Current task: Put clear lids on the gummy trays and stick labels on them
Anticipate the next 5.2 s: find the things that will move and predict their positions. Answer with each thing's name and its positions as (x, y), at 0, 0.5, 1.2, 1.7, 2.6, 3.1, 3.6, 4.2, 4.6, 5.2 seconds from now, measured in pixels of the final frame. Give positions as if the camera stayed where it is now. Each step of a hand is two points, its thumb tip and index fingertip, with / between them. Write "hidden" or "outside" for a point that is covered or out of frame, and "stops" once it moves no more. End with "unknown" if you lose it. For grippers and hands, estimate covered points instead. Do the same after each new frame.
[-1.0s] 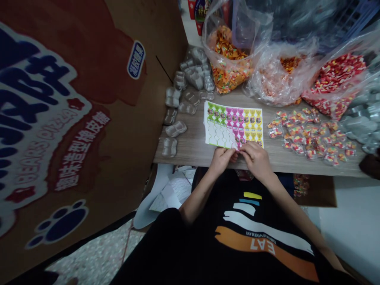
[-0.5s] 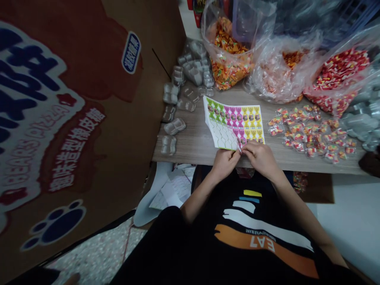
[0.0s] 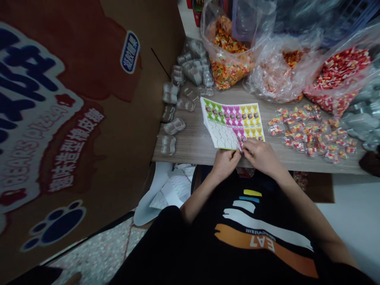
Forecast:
sheet of colorful labels: (233, 125) (225, 123) (227, 122) (233, 122) (234, 121) (233, 122) (228, 121) (227, 125) stops
pink candy-shaped label: hidden hidden hidden hidden hidden (236, 134) (276, 120) (268, 141) (269, 150) (307, 134)
left hand: (239, 150)/(234, 162) (232, 144)/(235, 151) (234, 143)/(233, 146) (236, 144)/(234, 146) (237, 146)/(237, 149) (236, 145)/(235, 151) (219, 137)/(219, 142) (262, 135)/(258, 144) (270, 143)/(264, 146) (295, 137)/(289, 132)
right hand: (244, 149)/(243, 153) (239, 141)/(238, 146) (237, 145)/(237, 150) (239, 149)/(236, 150) (238, 146)/(236, 147) (238, 136)/(237, 140) (278, 109)/(277, 111) (278, 160)/(276, 153) (278, 170)/(277, 161) (312, 143)/(310, 146)

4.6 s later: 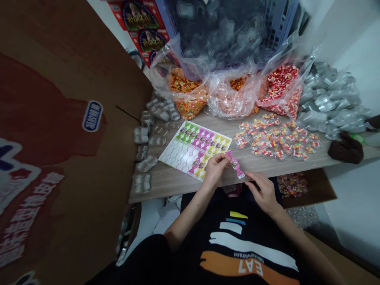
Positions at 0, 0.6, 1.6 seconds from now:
pink candy-shaped label: (235, 165) (268, 140) (249, 152)
left hand: (233, 158)/(230, 162) (259, 146)/(254, 141) (248, 152)/(247, 148)
right hand: (248, 182)/(243, 174) (274, 148)/(274, 150) (256, 156)/(258, 161)

